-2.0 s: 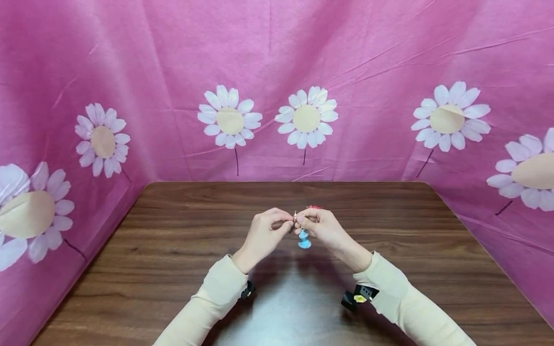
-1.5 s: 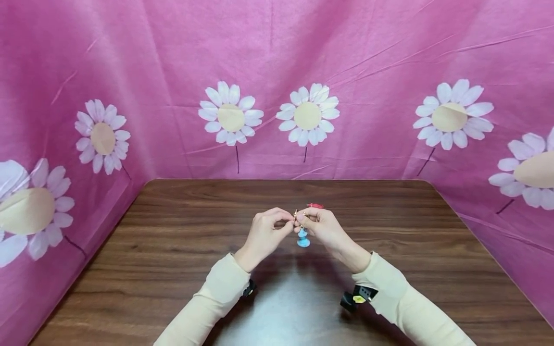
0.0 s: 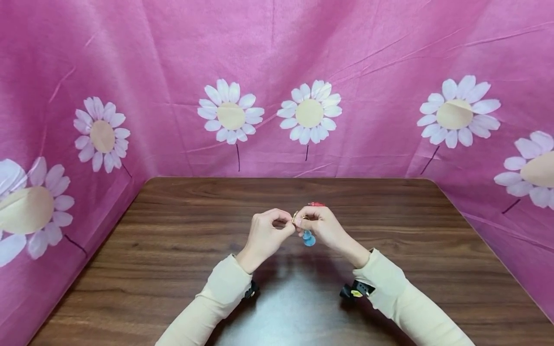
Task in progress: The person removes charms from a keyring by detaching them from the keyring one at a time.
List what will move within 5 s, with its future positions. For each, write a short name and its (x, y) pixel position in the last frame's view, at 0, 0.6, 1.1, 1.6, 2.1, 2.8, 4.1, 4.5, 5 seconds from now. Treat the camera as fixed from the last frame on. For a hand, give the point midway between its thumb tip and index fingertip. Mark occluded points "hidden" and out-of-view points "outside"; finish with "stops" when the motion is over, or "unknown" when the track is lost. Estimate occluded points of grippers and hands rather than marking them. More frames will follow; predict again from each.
blue charm with gold clasp: (308, 237) (314, 241) (319, 245) (322, 243) (316, 240) (314, 234) stops
right hand: (300, 226) (303, 231) (306, 235) (309, 234) (303, 229) (303, 221) stops

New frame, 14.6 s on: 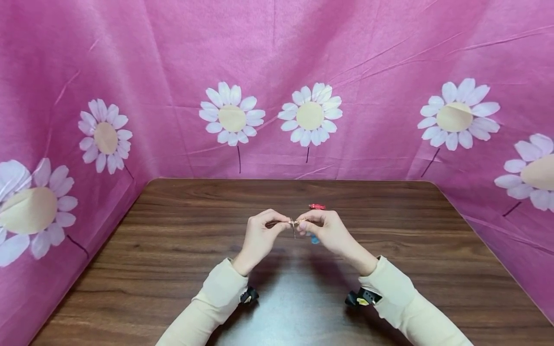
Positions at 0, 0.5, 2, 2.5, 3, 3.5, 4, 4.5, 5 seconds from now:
blue charm with gold clasp: (314, 239) (311, 237) (318, 242) (314, 240) (316, 238) (313, 235) (320, 236) (337, 224) (331, 222)
metal keyring with key: (293, 226) (291, 225) (290, 229) (289, 228) (293, 228) (291, 226) (297, 228) (282, 224) (274, 223)
left hand: (296, 224) (293, 220) (297, 225) (294, 224) (297, 224) (295, 220) (301, 221) (285, 220) (280, 216)
right hand: (302, 226) (301, 223) (305, 230) (302, 229) (306, 228) (303, 225) (310, 226) (327, 212) (332, 210)

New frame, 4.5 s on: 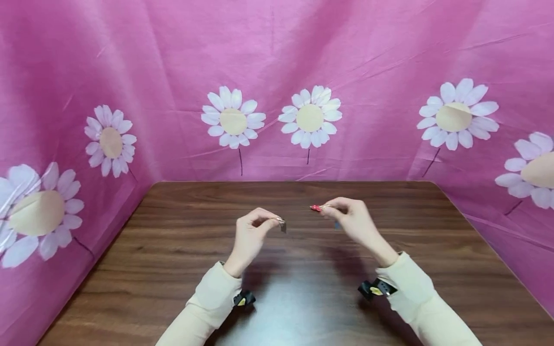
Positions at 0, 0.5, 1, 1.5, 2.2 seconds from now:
blue charm with gold clasp: (337, 224) (331, 222) (326, 223) (316, 219) (317, 220)

